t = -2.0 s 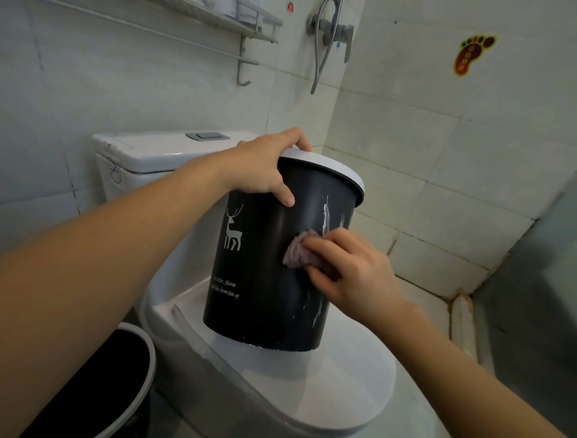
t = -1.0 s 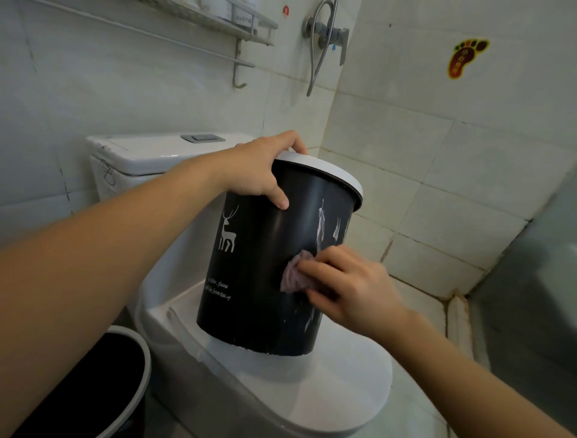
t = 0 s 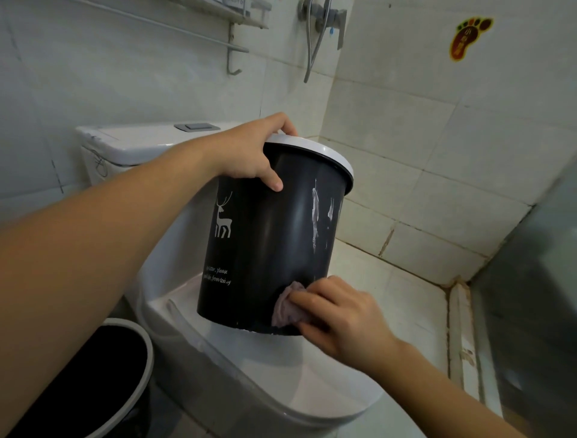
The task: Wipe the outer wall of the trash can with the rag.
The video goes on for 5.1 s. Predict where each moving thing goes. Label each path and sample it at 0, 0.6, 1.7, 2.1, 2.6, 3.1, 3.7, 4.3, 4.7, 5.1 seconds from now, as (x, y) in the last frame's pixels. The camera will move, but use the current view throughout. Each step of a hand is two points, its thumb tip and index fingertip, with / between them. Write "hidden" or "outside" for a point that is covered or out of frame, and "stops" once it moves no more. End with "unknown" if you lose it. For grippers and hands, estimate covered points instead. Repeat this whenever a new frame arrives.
black trash can with white rim and deer print: (271, 233) (275, 234) (274, 239) (274, 240) (273, 242) (275, 244) (275, 243) (274, 241) stops
mauve cleaning rag: (291, 307) (309, 285) (316, 212) (304, 232) (306, 215) (331, 177) (324, 179) (308, 239) (315, 219) (311, 243)
left hand: (280, 189)/(293, 142) (290, 187)/(303, 137) (289, 185)/(317, 141) (289, 185)/(320, 140) (287, 184)/(323, 139) (293, 185)/(331, 139) (289, 187)/(327, 142) (284, 186)/(322, 143) (282, 186)/(318, 142) (290, 189)/(317, 144)
right hand: (299, 310)/(295, 291) (311, 301)/(314, 267) (319, 225)/(322, 195) (317, 241)/(312, 214) (313, 225)/(314, 198) (335, 184)/(334, 165) (324, 188)/(324, 169) (317, 253)/(311, 232) (321, 232)/(319, 211) (317, 254)/(317, 233)

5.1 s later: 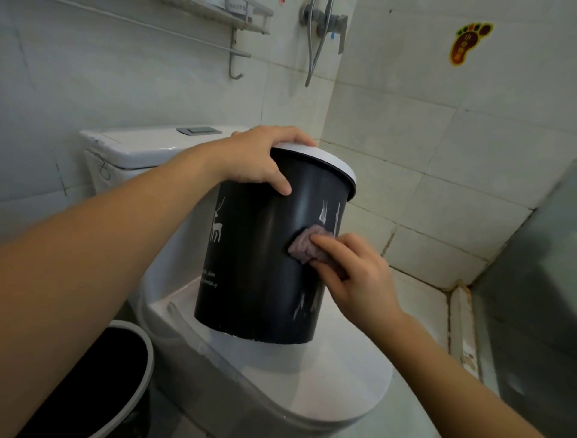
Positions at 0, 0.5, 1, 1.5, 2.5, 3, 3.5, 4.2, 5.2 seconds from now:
mauve cleaning rag: (311, 247) (291, 308) (294, 308) (296, 306) (296, 271) (304, 250) (328, 184) (327, 197) (308, 255)
left hand: (290, 193)/(317, 148) (277, 189)/(300, 144) (296, 194)/(317, 141) (298, 198)/(316, 146) (287, 198)/(303, 146) (291, 199)/(310, 145) (293, 203)/(316, 149) (291, 202)/(313, 148) (277, 199)/(298, 147)
right hand: (317, 257)/(317, 237) (300, 317)/(290, 298) (302, 316)/(294, 298) (307, 313)/(299, 289) (310, 275)/(302, 253) (312, 257)/(311, 236) (332, 190)/(334, 171) (329, 208)/(332, 185) (313, 265)/(315, 244)

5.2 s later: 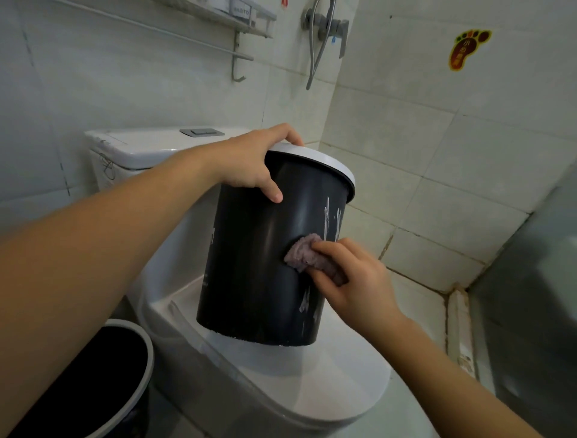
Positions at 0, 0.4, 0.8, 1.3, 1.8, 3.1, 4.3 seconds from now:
mauve cleaning rag: (309, 256) (299, 297) (300, 296) (293, 300) (297, 283) (289, 312) (336, 187)
left hand: (280, 201)/(300, 149) (299, 200)/(306, 151) (289, 197)/(312, 146) (302, 203)/(328, 147) (296, 200)/(320, 150) stops
right hand: (313, 266)/(316, 245) (303, 306)/(304, 284) (304, 305)/(305, 282) (298, 310)/(299, 285) (307, 291)/(302, 270) (301, 321)/(295, 305) (340, 193)/(339, 176)

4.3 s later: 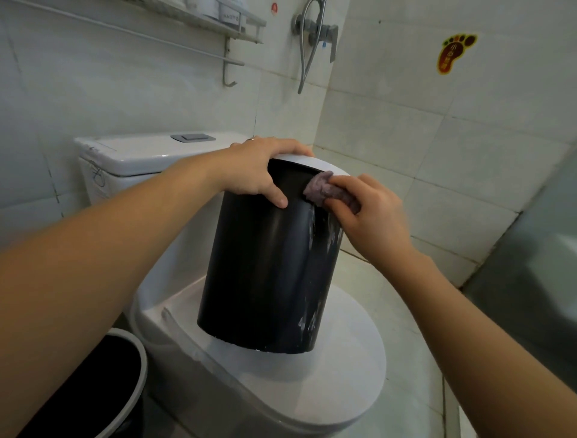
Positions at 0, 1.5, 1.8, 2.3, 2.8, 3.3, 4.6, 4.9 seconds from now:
mauve cleaning rag: (326, 191) (301, 270) (308, 238) (303, 253) (288, 293) (281, 301) (294, 283) (279, 322)
left hand: (285, 205)/(312, 155) (283, 205)/(310, 156) (282, 205)/(309, 159) (296, 207)/(323, 154) (289, 204)/(315, 153) (281, 201)/(300, 151) (285, 205)/(303, 157) (278, 201)/(297, 155)
right hand: (330, 197)/(329, 180) (313, 277)/(308, 261) (314, 247)/(317, 227) (305, 263)/(310, 242) (295, 303)/(294, 282) (290, 311)/(288, 293) (300, 291)/(300, 273) (289, 326)/(285, 310)

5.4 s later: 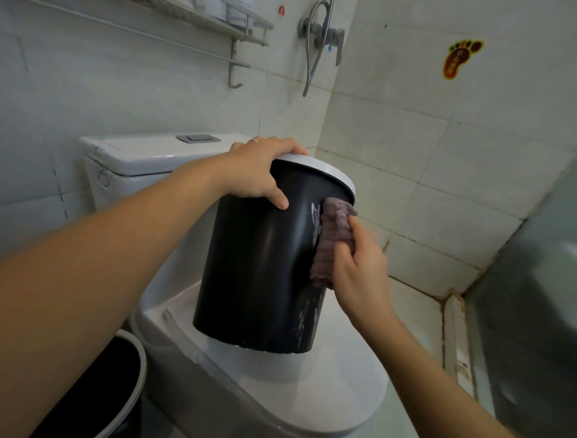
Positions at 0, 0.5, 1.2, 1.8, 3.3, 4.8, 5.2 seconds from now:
mauve cleaning rag: (332, 242) (342, 248) (332, 249) (314, 244) (307, 242) (319, 201) (317, 202)
left hand: (287, 203)/(308, 157) (293, 205)/(314, 156) (291, 207)/(314, 160) (294, 209)/(317, 161) (287, 209)/(309, 161) (298, 206)/(320, 149) (291, 206)/(318, 155)
right hand: (342, 238)/(331, 218) (349, 239)/(355, 228) (337, 254)/(331, 230) (319, 253)/(324, 228) (316, 247)/(315, 226) (323, 211)/(326, 186) (319, 213)/(324, 190)

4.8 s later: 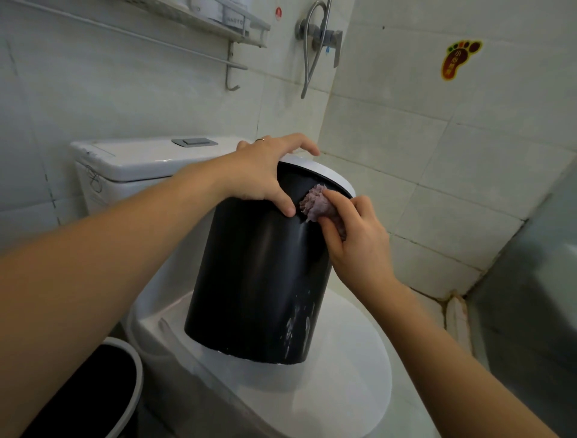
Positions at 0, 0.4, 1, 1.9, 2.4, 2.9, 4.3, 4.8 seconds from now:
black trash can with white rim and deer print: (266, 257) (278, 256) stops
mauve cleaning rag: (319, 206) (317, 207) (302, 242) (302, 274) (294, 300) (301, 288) (314, 280) (302, 304)
left hand: (297, 211)/(319, 152) (290, 212)/(317, 159) (291, 211)/(318, 158) (297, 216)/(316, 157) (294, 214)/(313, 156) (292, 213)/(310, 156) (288, 215)/(308, 158) (295, 214)/(303, 161)
right hand: (323, 217)/(326, 190) (320, 219)/(324, 195) (315, 254)/(310, 229) (310, 285)/(310, 258) (305, 310)/(297, 280) (308, 297)/(306, 270) (318, 288)/(321, 264) (312, 311)/(309, 286)

